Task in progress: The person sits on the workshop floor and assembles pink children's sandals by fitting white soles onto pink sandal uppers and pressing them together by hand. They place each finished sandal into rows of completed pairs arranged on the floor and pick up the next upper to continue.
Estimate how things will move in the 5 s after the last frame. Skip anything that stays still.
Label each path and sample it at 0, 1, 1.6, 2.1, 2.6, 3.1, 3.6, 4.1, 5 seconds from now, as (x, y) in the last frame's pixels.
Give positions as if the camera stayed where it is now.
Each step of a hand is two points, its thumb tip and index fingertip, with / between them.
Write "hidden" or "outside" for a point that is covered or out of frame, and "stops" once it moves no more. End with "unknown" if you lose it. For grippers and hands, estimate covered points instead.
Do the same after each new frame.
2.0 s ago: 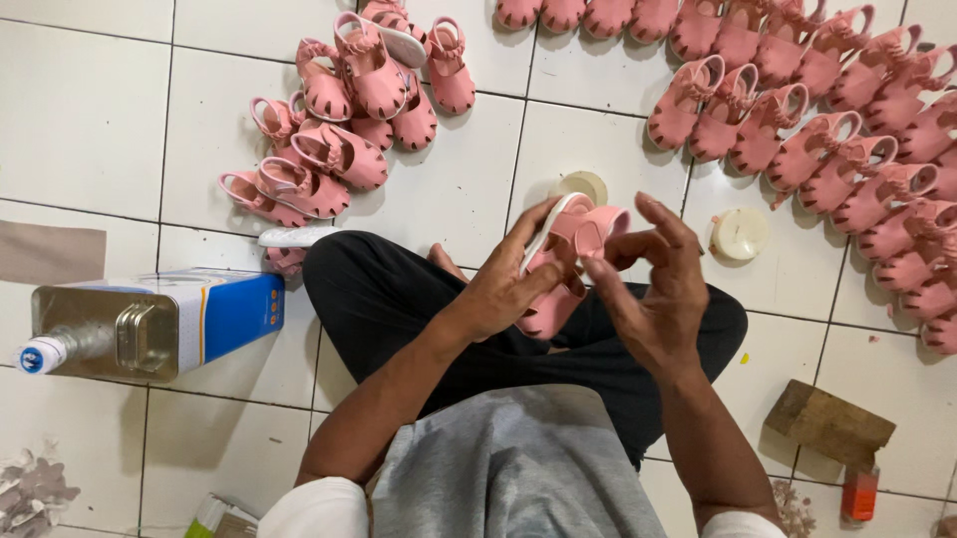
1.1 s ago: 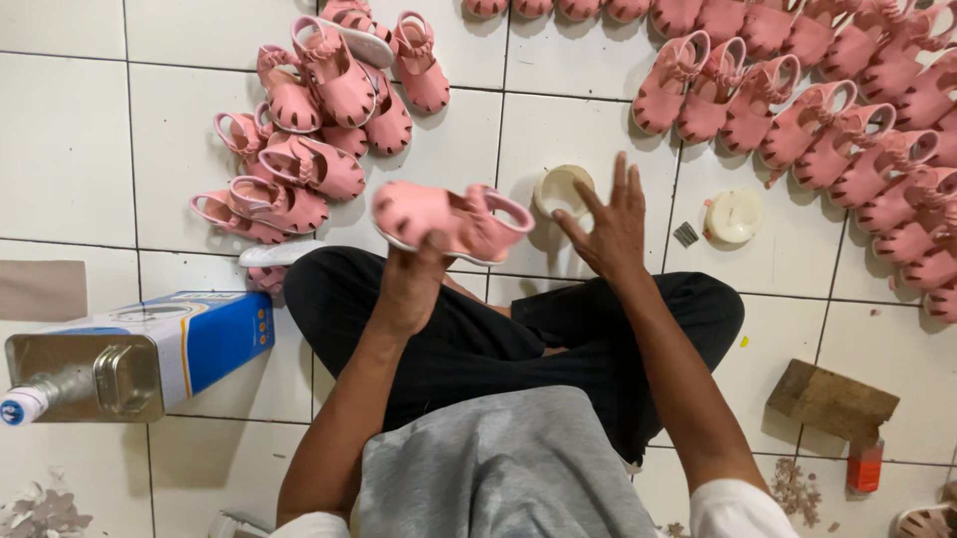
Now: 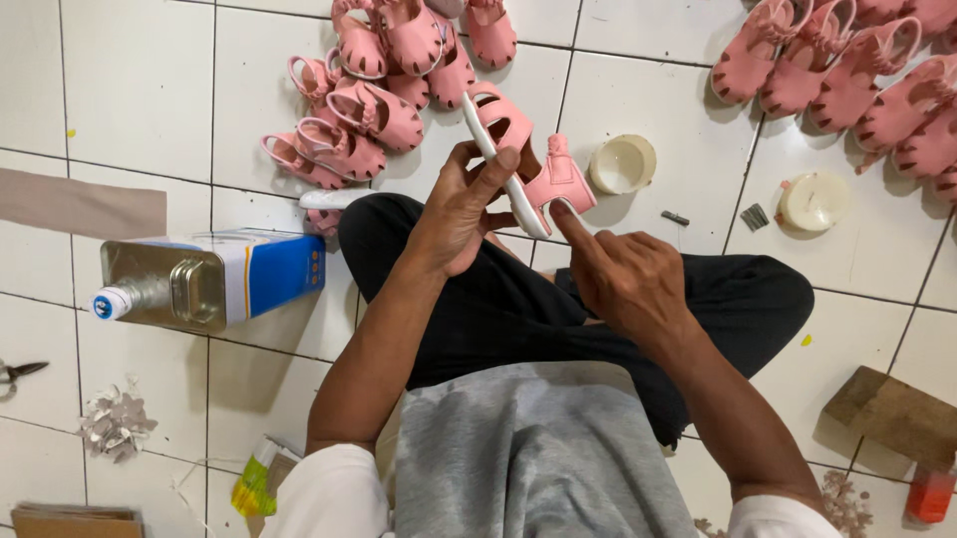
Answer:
pink sandal with white sole: (523, 161) (531, 173) (513, 175) (519, 179) (528, 192) (552, 243) (568, 239) (685, 47) (708, 24)
left hand: (503, 156)/(501, 142) (511, 167)/(506, 154) (489, 167)/(492, 162) (501, 172)/(498, 167) (519, 187)/(511, 172) (495, 214)/(535, 214) (549, 210)/(542, 178) (487, 200)/(501, 188) (527, 87)/(507, 34)
right hand: (580, 239)/(559, 199) (576, 254)/(561, 215) (589, 182)/(612, 161) (580, 275)/(564, 236) (564, 265)/(568, 243) (583, 232)/(624, 174) (585, 252)/(598, 196) (693, 60)/outside (657, 122)/(712, 60)

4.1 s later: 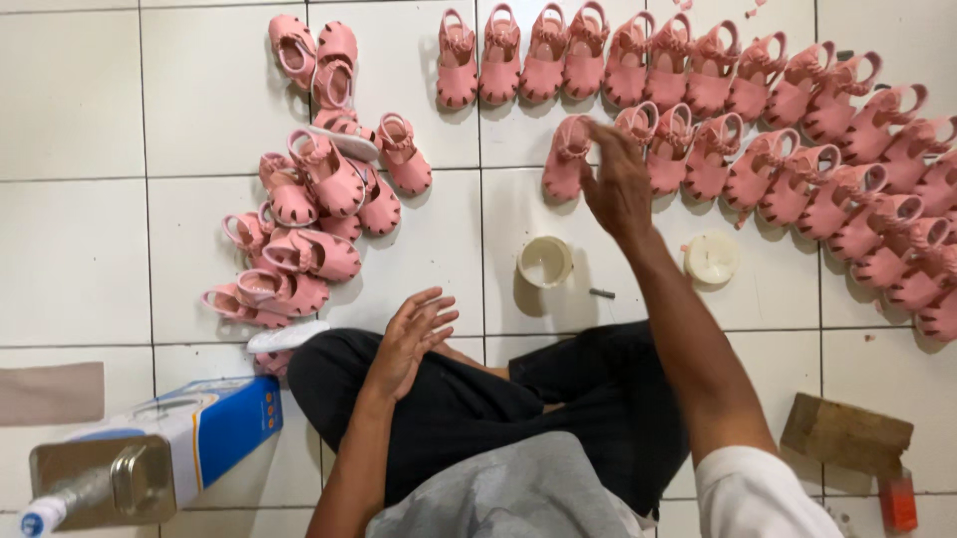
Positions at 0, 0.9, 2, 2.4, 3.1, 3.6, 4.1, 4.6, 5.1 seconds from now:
pink sandal with white sole: (567, 158) (580, 142) stops
pink sandal with white sole: (402, 154) (402, 154) (513, 320) (515, 321) (484, 326) (508, 325) (515, 350) (518, 354) (520, 344)
left hand: (428, 310)/(440, 293) (447, 201)/(420, 162) (492, 306)/(507, 266) (528, 358)/(510, 282) (486, 353)/(479, 301) (515, 351)/(507, 294) (527, 377)/(526, 313) (532, 382)/(535, 318) (521, 357)/(505, 286)
right hand: (578, 163)/(589, 118) (563, 215)/(592, 165) (548, 295)/(576, 245) (523, 316)/(530, 280) (520, 273)/(537, 244) (592, 345)/(552, 299) (568, 377)/(546, 311) (570, 375)/(546, 312) (549, 342)/(568, 292)

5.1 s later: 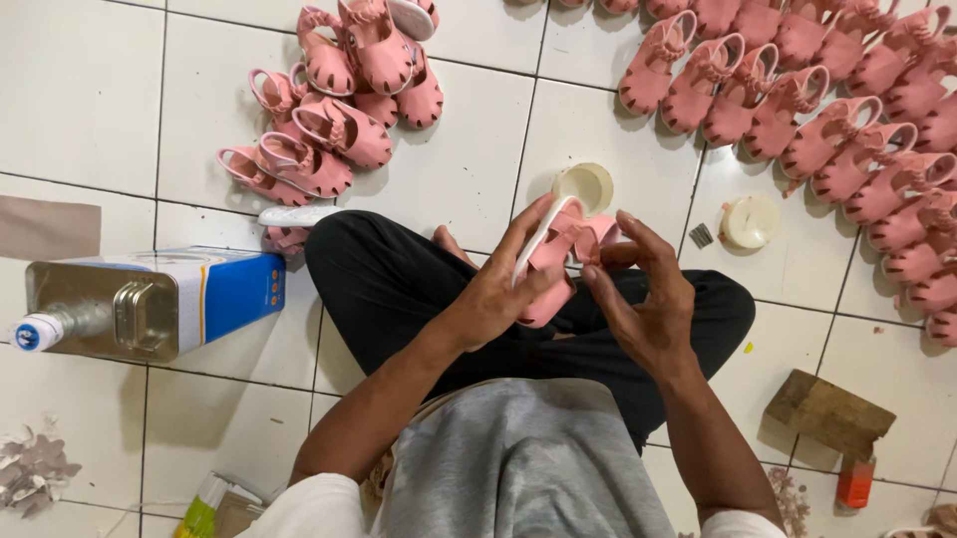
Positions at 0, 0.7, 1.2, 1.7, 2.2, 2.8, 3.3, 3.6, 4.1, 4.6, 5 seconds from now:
pink sandal with white sole: (559, 259) (546, 282) (532, 223) (482, 192) (495, 177) (497, 199) (479, 199) (485, 202) (487, 202) (499, 217) (490, 214)
left hand: (556, 273)/(550, 200) (470, 221)/(529, 220) (525, 263)/(512, 192) (457, 189)/(463, 184) (476, 173)/(473, 166) (476, 196)/(471, 186) (455, 196)/(456, 185) (458, 197)/(458, 189) (460, 202)/(458, 197) (479, 210)/(472, 198) (474, 222)/(461, 190)
right hand: (586, 265)/(623, 212) (578, 258)/(585, 201) (571, 231)/(580, 197) (556, 219)/(574, 205) (553, 283)/(547, 245) (525, 263)/(515, 231) (551, 286)/(544, 256) (569, 227)/(580, 213) (542, 302)/(531, 266) (527, 281)/(516, 248) (556, 287)/(573, 236)

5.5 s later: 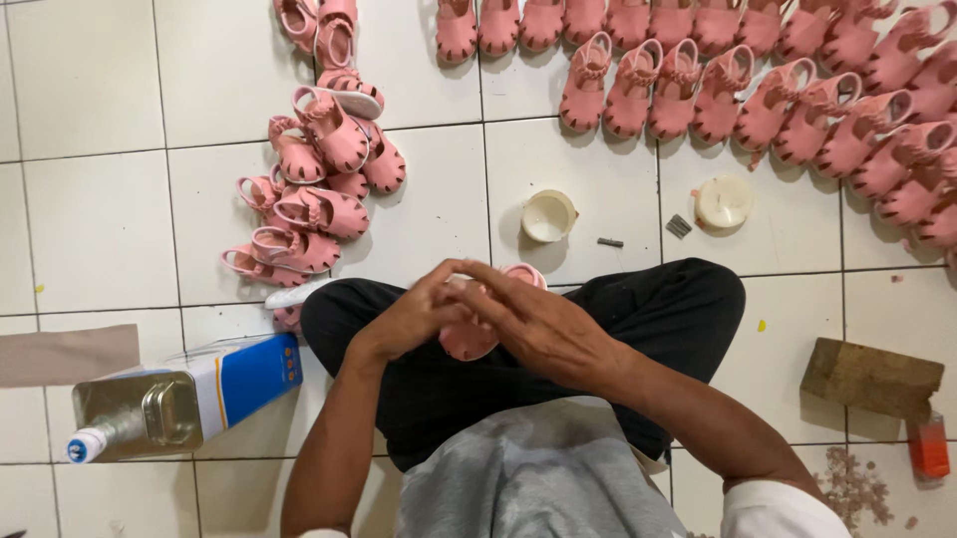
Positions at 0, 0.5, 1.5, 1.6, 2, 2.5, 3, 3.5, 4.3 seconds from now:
pink sandal with white sole: (486, 317) (507, 250) (533, 101) (538, 90) stops
pink sandal with white sole: (332, 130) (332, 130) (332, 130) (332, 130) (332, 130) (326, 131) (432, 182) (506, 271) (499, 265)
left hand: (471, 309)/(484, 274) (492, 250)/(477, 235) (543, 148)/(510, 114) (552, 133)/(519, 98) (467, 138)/(457, 151) (339, 110)/(316, 91) (415, 173)/(422, 172) (490, 243)/(495, 227) (517, 302)/(502, 256)
right hand: (500, 323)/(465, 278) (536, 239)/(494, 193) (629, 240)/(662, 203) (623, 241)/(652, 202) (619, 235)/(640, 193) (629, 228)/(646, 191) (601, 212)/(637, 144) (542, 231)/(572, 138) (541, 237)/(542, 199)

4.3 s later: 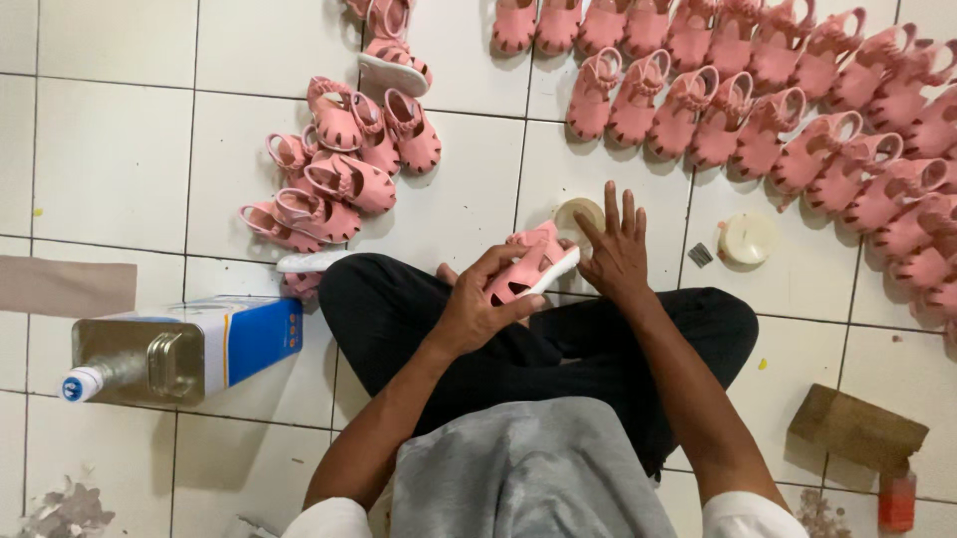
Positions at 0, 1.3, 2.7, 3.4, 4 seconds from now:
pink sandal with white sole: (531, 266) (548, 299) (543, 315) (551, 269) (548, 210)
left hand: (538, 305)/(529, 257) (552, 349)/(572, 278) (541, 336)/(532, 328) (535, 299)/(526, 258) (518, 164)/(536, 171)
right hand: (564, 243)/(572, 205) (608, 352)/(589, 283) (584, 298)/(583, 247) (596, 251)/(600, 215) (580, 242)/(628, 186)

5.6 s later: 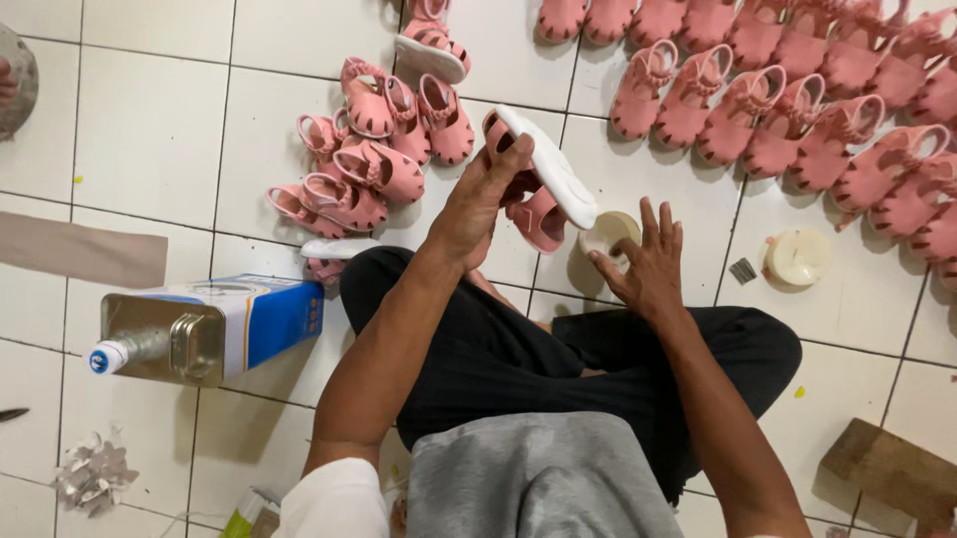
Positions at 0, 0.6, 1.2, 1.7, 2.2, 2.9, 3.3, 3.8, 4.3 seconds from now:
pink sandal with white sole: (535, 176) (542, 189) (569, 206) (563, 206) (534, 201) (547, 211) (559, 216) (578, 257) (599, 285)
left hand: (523, 145)/(539, 142) (533, 158)/(541, 161) (566, 185)/(563, 168) (559, 183)/(561, 165) (523, 176)/(536, 166) (539, 187)/(544, 178) (549, 194)/(551, 186) (558, 270)/(538, 221) (585, 369)/(591, 304)
right hand: (590, 258)/(611, 251) (601, 278)/(607, 266) (602, 273)/(592, 258) (613, 290)/(597, 266) (603, 259)/(613, 255) (600, 293)/(583, 258) (601, 285)/(581, 259) (618, 250)/(660, 192) (637, 242)/(651, 194)

